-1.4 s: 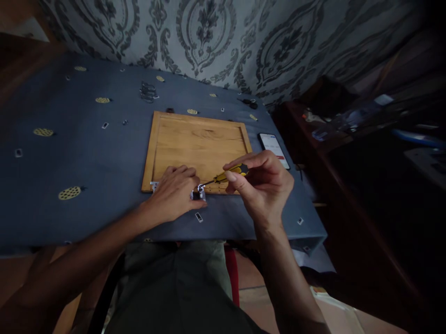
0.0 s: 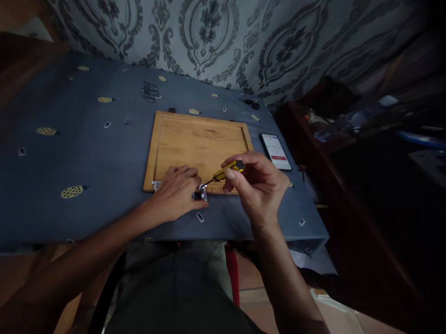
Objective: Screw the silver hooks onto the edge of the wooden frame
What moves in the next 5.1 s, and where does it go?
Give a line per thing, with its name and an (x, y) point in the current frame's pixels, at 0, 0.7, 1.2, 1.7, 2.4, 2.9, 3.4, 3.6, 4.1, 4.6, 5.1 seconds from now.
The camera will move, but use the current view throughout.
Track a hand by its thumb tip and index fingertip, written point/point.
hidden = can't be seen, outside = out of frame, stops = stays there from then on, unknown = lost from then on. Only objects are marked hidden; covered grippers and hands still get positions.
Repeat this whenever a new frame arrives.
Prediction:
yellow and black screwdriver: (224, 174) (231, 173) (229, 173) (225, 174) (223, 175) (236, 171) (225, 173) (225, 173) (225, 174) (229, 175) (225, 172)
right hand: (218, 168)/(225, 164) (236, 164)/(240, 160) (230, 164)/(234, 159) (224, 174)/(221, 159) (216, 169)/(230, 171) (244, 166)/(248, 156) (228, 169)/(230, 162) (225, 170)/(231, 164) (217, 169)/(222, 169) (220, 176)/(222, 169) (213, 173)/(225, 170)

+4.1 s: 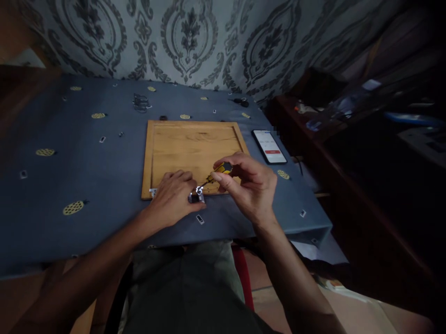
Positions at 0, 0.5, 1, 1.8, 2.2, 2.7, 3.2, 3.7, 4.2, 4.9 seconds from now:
yellow and black screwdriver: (215, 175) (219, 176) (215, 173) (226, 169) (220, 172) (219, 175) (219, 177) (217, 175) (214, 175) (222, 174)
right hand: (206, 171)/(212, 171) (209, 178)/(212, 170) (203, 175)/(215, 171) (224, 162)/(230, 161) (215, 168)/(220, 165) (214, 172)/(218, 169) (213, 175)/(217, 173) (212, 174)/(211, 167) (205, 172)/(210, 169) (220, 166)/(222, 165)

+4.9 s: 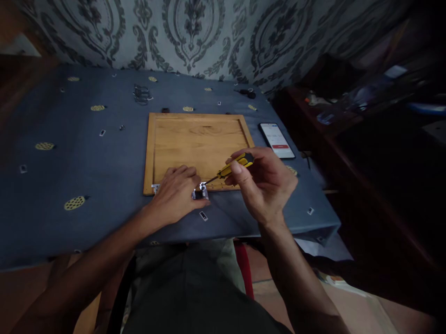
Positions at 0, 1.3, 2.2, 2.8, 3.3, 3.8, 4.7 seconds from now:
right hand: (227, 161)/(228, 160) (214, 171)/(224, 171) (218, 180)/(215, 168) (210, 176)/(220, 172) (226, 167)/(230, 167) (219, 169)/(222, 167) (209, 169)/(228, 175)

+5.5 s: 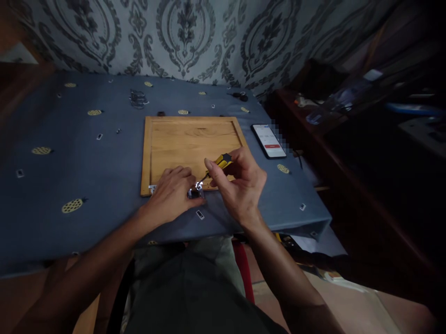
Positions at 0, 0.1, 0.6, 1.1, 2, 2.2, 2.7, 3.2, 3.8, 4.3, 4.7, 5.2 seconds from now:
right hand: (205, 159)/(224, 172) (214, 156)/(229, 169) (213, 162)/(226, 172) (205, 172)/(203, 167) (201, 170)/(207, 174) (200, 167)/(208, 171) (201, 160)/(229, 176) (207, 174)/(208, 166) (216, 167)/(214, 164) (209, 172)/(208, 167) (202, 172)/(216, 176) (219, 163)/(228, 169)

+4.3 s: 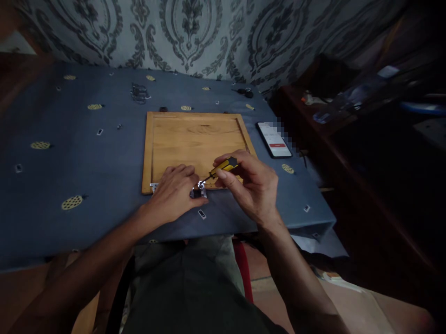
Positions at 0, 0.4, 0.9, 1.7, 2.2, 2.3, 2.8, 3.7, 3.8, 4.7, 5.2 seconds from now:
yellow and black screwdriver: (220, 170) (219, 172) (229, 169) (222, 170) (216, 168) (217, 168) (228, 164) (223, 169) (222, 170) (218, 166) (217, 166)
right hand: (213, 171)/(213, 167) (206, 172)/(220, 175) (224, 162)/(234, 169) (215, 171)/(216, 166) (207, 172)/(209, 166) (205, 170)/(211, 166) (223, 158)/(226, 160) (214, 168)/(218, 166) (212, 169)/(216, 166) (211, 166)/(214, 170) (207, 164)/(210, 167)

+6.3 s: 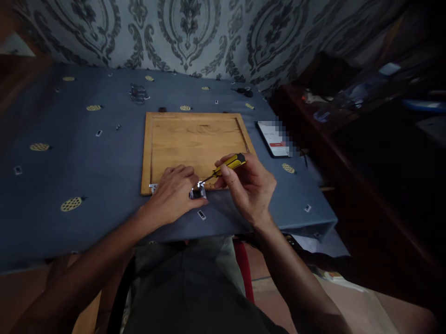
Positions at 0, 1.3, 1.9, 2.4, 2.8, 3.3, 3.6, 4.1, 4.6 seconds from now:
yellow and black screwdriver: (223, 169) (234, 167) (226, 171) (221, 171) (221, 170) (220, 171) (220, 170) (227, 170) (231, 170)
right hand: (220, 166)/(219, 166) (236, 164)/(234, 163) (223, 167)/(223, 168) (215, 168)/(217, 169) (215, 165)/(215, 167) (212, 167)/(213, 171) (212, 167)/(214, 171) (223, 163)/(223, 165) (228, 163)/(228, 165)

